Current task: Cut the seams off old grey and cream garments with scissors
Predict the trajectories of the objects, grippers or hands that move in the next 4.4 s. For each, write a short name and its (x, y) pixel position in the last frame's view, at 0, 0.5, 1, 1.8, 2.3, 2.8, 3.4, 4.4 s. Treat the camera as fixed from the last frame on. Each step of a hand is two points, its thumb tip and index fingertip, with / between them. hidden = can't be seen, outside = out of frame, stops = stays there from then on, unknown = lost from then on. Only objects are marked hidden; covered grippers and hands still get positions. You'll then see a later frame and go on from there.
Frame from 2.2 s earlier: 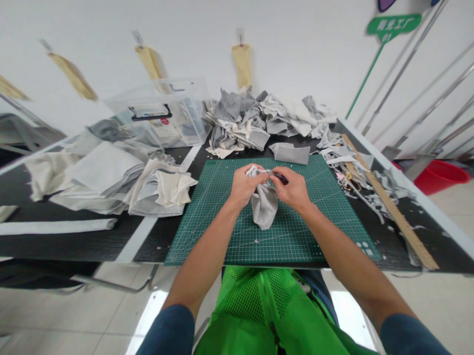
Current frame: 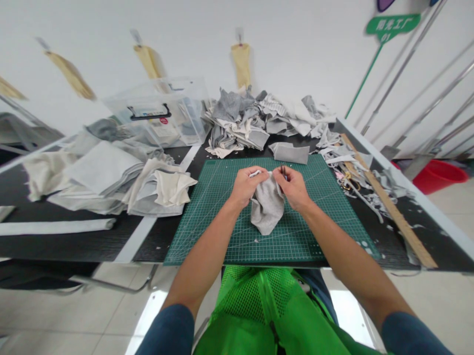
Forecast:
right hand: (274, 172)/(275, 180) (276, 174)/(276, 165) (269, 179)/(269, 168) (271, 178)/(270, 168) (272, 177)/(271, 167) (272, 177)/(270, 168) stops

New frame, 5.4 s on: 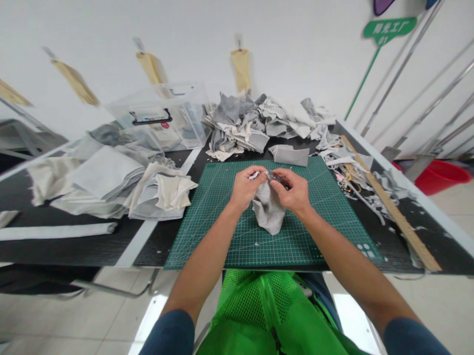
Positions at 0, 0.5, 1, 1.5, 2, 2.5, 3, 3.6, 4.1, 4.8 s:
small black thread snips: (281, 180) (280, 181) (280, 181) (281, 180) (281, 182) (280, 182) (283, 179) (282, 181) (288, 178) (292, 173)
left hand: (268, 174)/(267, 174) (267, 174)/(267, 173) (268, 175)/(268, 174) (268, 175)/(268, 174) (269, 174)/(268, 174) (268, 176)/(270, 175) (267, 176)/(268, 174) (267, 177)/(270, 176) (267, 176)/(269, 176) (259, 168)/(261, 172)
right hand: (273, 183)/(271, 174) (271, 185)/(270, 176) (272, 184)/(270, 176) (274, 182)/(271, 176) (272, 186)/(270, 177) (273, 184)/(271, 178) (275, 182)/(274, 175) (274, 183)/(272, 177) (278, 177)/(277, 173) (289, 175)/(290, 164)

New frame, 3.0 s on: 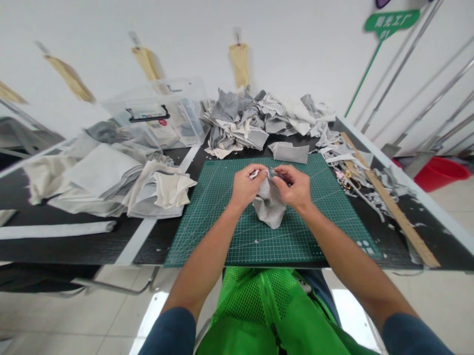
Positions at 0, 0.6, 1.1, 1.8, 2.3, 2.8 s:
grey fabric piece: (269, 201) (269, 200) (269, 200) (268, 196) (267, 196) (275, 191)
small black thread snips: (283, 177) (282, 179) (287, 176) (292, 170) (288, 169) (301, 165)
left hand: (267, 173)/(268, 171) (266, 174)/(269, 173) (267, 174)/(268, 173) (258, 165)/(260, 169) (261, 172)/(259, 166) (263, 193)/(262, 190)
right hand: (274, 179)/(274, 172) (274, 181)/(271, 174) (278, 174)/(277, 170) (288, 173)/(290, 161) (279, 171)/(278, 167) (293, 159)/(295, 170)

